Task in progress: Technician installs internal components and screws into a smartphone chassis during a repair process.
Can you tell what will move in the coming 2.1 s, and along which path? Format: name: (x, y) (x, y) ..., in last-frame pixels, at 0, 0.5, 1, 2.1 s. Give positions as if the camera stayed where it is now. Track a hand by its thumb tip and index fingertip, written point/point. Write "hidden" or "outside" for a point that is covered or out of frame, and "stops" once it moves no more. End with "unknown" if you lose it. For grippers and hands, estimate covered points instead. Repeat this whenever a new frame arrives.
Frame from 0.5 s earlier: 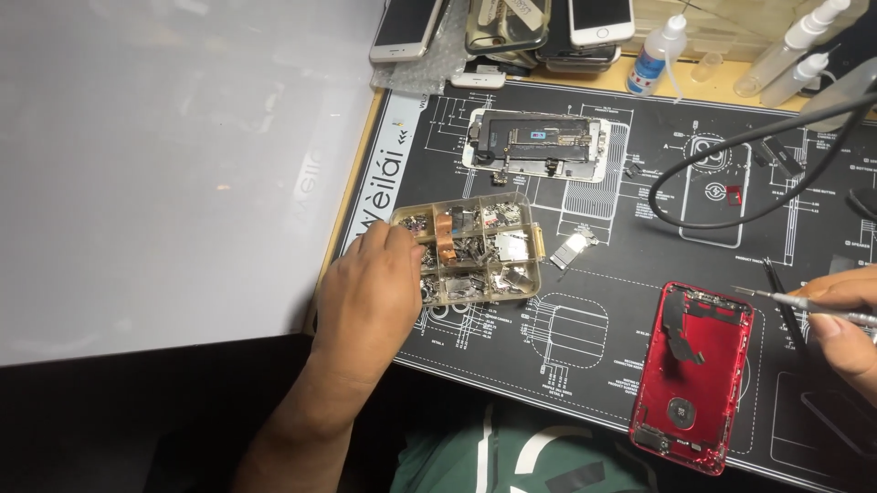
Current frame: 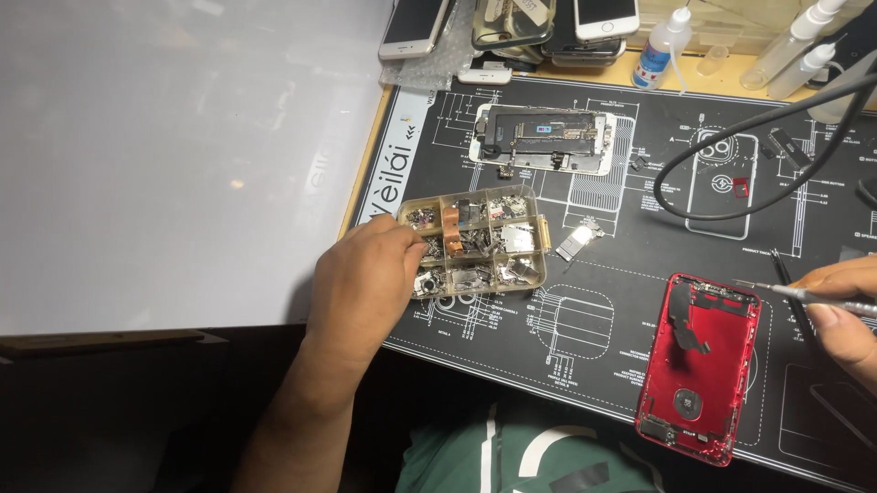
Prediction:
silver precision screwdriver with red cap: (826, 300) (830, 295) (864, 304) (673, 323)
left hand: (419, 249)/(402, 264) (415, 242)/(408, 256) (581, 315)/(563, 317) (554, 317)/(561, 304)
right hand: (817, 308)/(811, 295) (812, 301)/(808, 288) (805, 300)/(801, 290) (646, 333)/(630, 308)

